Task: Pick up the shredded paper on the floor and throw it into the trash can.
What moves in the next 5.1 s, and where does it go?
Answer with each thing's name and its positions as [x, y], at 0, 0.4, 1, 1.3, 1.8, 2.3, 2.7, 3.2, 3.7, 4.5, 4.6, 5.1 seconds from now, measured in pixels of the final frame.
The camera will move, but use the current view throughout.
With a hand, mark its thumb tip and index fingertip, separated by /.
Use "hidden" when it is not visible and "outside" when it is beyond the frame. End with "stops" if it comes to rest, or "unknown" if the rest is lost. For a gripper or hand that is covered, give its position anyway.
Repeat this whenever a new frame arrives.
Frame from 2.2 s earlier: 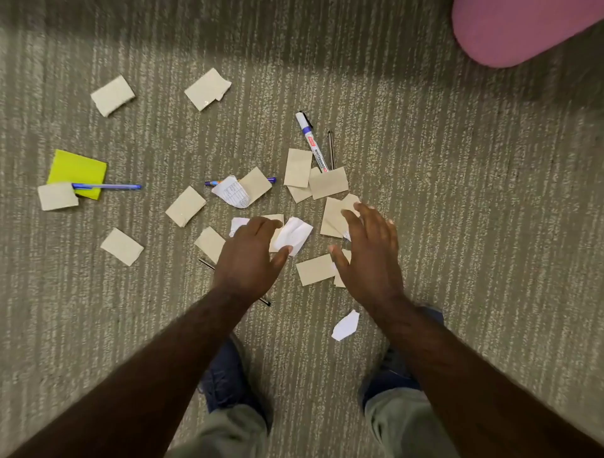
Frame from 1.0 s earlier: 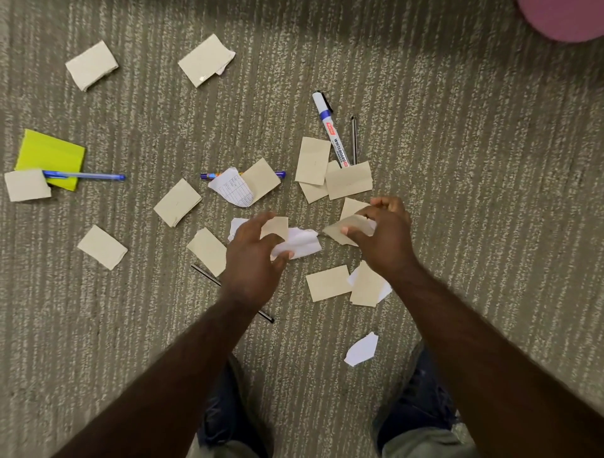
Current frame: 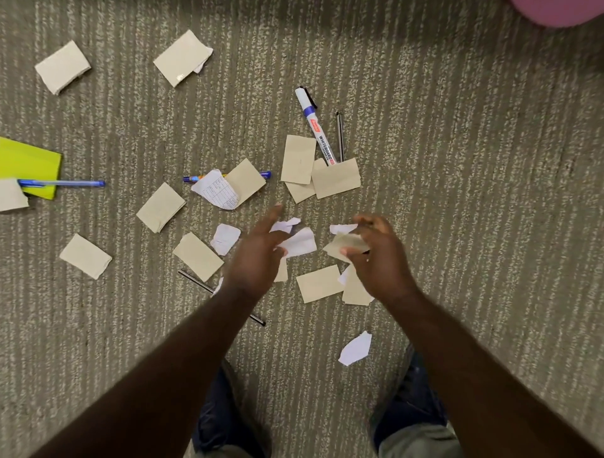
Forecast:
white paper and cardboard scraps: [297, 243] [299, 237] [305, 193] [306, 185] [317, 175] [321, 172] [320, 176] [303, 191] outside hidden hidden hidden
bunch of cardboard scraps: [345, 246] [336, 244] [336, 186] [329, 184] [355, 231] [353, 237] [347, 244] [354, 243] hidden hidden hidden hidden
left hand: [278, 250]/[293, 229] [275, 250]/[286, 238] [287, 199]/[289, 161] [294, 193]/[304, 154] [318, 192]/[296, 146] [322, 193]/[306, 164] [325, 196]/[309, 159] [306, 200]/[291, 182] unknown
right hand: [349, 249]/[349, 235] [347, 249]/[338, 233] [345, 201]/[339, 155] [339, 186]/[328, 159] [350, 234]/[359, 220] [346, 240]/[353, 228] [339, 248]/[347, 236] [346, 245]/[357, 235] unknown

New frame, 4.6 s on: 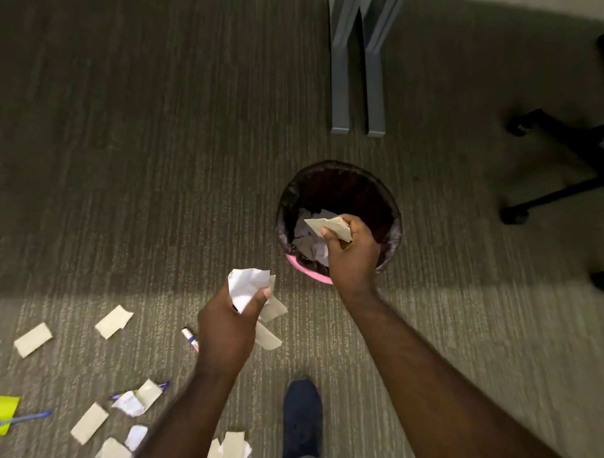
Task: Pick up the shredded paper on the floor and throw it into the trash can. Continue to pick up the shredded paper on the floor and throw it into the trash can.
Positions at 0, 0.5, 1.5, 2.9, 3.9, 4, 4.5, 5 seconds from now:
white paper and cardboard scraps: [250, 289] [320, 219] hidden hidden hidden hidden hidden hidden
white paper scrap: outside outside outside outside [230, 457] [223, 457] outside outside
beige cardboard piece: [215, 449] [215, 449] [215, 449] [215, 449] [178, 454] outside [152, 457] outside
left hand: [262, 288]/[258, 279] [338, 220]/[320, 218] outside outside outside outside outside outside
right hand: [325, 231]/[334, 220] [364, 272]/[364, 249] outside/[201, 456] outside outside/[227, 447] outside/[220, 440] outside outside

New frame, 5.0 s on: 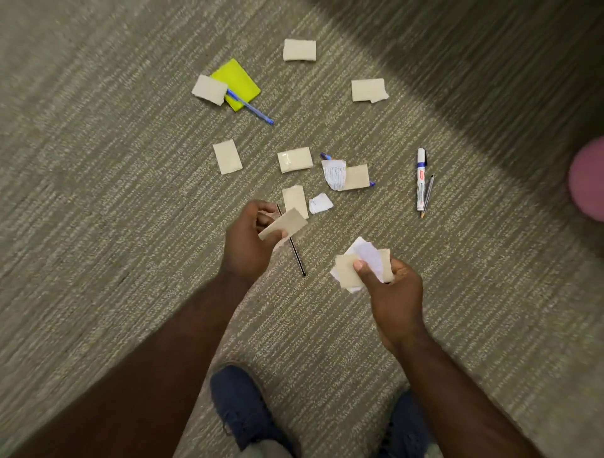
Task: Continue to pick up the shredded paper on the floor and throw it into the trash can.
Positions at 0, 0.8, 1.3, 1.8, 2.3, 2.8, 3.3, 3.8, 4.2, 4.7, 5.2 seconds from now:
white paper scrap: [363, 261] [321, 193] [311, 198] [351, 169] [344, 177] [330, 172] [318, 177] [440, 158] outside outside hidden
beige cardboard piece: [284, 226] [285, 207] [302, 212] [309, 195] [297, 171] [271, 152] [240, 155] [329, 147] outside outside hidden
lined paper scrap: [334, 174] [334, 174] [334, 174] [334, 174] [333, 182] [323, 179] [311, 182] [416, 161] outside outside hidden
taped cardboard piece: [295, 160] [295, 160] [295, 160] [295, 160] [295, 160] [274, 147] [243, 150] hidden hidden hidden hidden
beige cardboard piece: [295, 200] [295, 200] [296, 195] [303, 210] [294, 191] [276, 178] [248, 178] [333, 174] outside outside hidden
left hand: [283, 234]/[278, 215] [279, 206]/[279, 199] [297, 211]/[299, 205] [304, 196]/[306, 190] [293, 175]/[287, 144] [270, 158]/[262, 149] [238, 158]/[226, 148] [328, 154]/[325, 143] outside outside outside
right hand: [356, 263]/[363, 255] [325, 205]/[327, 196] [317, 209]/[312, 202] [351, 177]/[358, 173] [347, 187]/[352, 165] [337, 182]/[337, 175] [325, 187]/[325, 180] [425, 177]/[427, 171] outside outside outside

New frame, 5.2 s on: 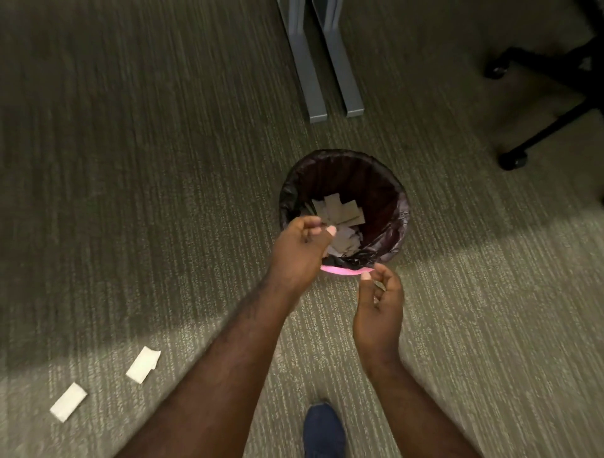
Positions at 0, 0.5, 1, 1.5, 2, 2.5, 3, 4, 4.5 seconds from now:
pale cardboard piece: outside outside outside outside [48, 451] [76, 412] [104, 418] [308, 249] hidden
folded cardboard piece: [68, 402] [68, 402] [68, 402] [68, 402] [68, 402] [67, 394] [100, 395] [296, 224] hidden
notched cardboard piece: [143, 365] [143, 365] [143, 365] [143, 365] [142, 364] [139, 376] [165, 384] hidden hidden
left hand: [331, 228]/[324, 221] [110, 431]/[110, 422] outside outside [55, 442]/[48, 443] [82, 409]/[72, 403] [98, 413]/[101, 399] [298, 249]/[294, 237] [236, 306]/[239, 302]
right hand: [365, 276]/[372, 262] [133, 432]/[131, 421] outside [103, 445]/[100, 434] [136, 373]/[155, 345] [148, 372]/[148, 369] [174, 383]/[172, 383] [345, 285]/[353, 278] [287, 340]/[288, 337]

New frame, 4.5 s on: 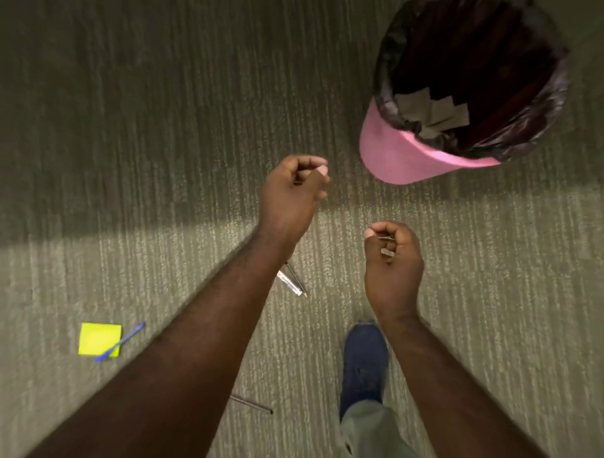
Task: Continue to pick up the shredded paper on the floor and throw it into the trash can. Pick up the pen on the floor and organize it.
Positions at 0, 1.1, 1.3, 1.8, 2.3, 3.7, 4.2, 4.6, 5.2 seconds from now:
multicolored patterned pen: [215, 324] [215, 324] [216, 328] [215, 339] [246, 323] [321, 284] [297, 268] [327, 267] [342, 264]
translucent blue pen: [121, 342] [121, 342] [121, 342] [138, 338] [238, 379] [276, 274] [304, 285] [333, 272] [345, 269]
left hand: [311, 177]/[315, 174] [164, 357]/[165, 354] [142, 361]/[143, 358] [124, 349]/[123, 340] [229, 400]/[228, 379] [281, 281]/[285, 290] [290, 290]/[280, 270] [282, 273]/[281, 270] [292, 288]/[298, 277]
right hand: [364, 236]/[366, 231] [227, 310]/[237, 329] [226, 314]/[225, 325] [226, 342]/[222, 347] [250, 324]/[254, 328] [318, 284]/[316, 290] [296, 268]/[292, 280] [323, 265]/[323, 282] [336, 262]/[333, 277]

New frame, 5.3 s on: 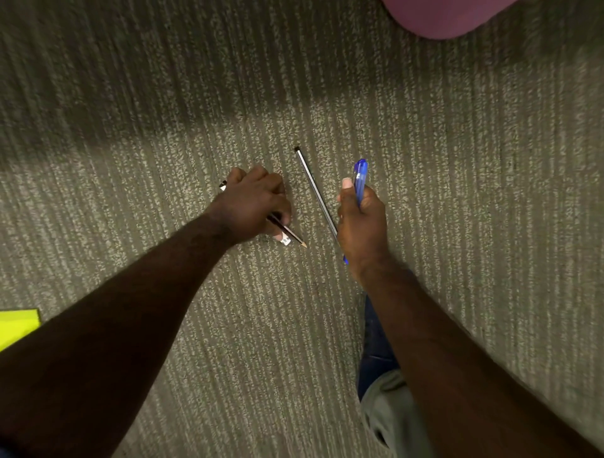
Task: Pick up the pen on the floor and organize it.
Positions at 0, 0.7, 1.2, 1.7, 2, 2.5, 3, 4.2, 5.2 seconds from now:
multicolored patterned pen: [360, 178] [357, 184] [360, 166] hidden hidden hidden hidden hidden hidden
translucent blue pen: [360, 190] [357, 194] [346, 200] hidden hidden hidden hidden hidden hidden
long black striped pencil: [318, 194] [318, 194] [276, 108] hidden hidden hidden hidden hidden hidden
short black pencil: [287, 230] [320, 194] [265, 147] hidden hidden hidden hidden hidden hidden
left hand: [278, 233]/[287, 218] [300, 196]/[312, 180] [254, 161]/[255, 168] unknown
right hand: [347, 180]/[343, 205] [346, 183]/[335, 202] [340, 171]/[332, 179] unknown

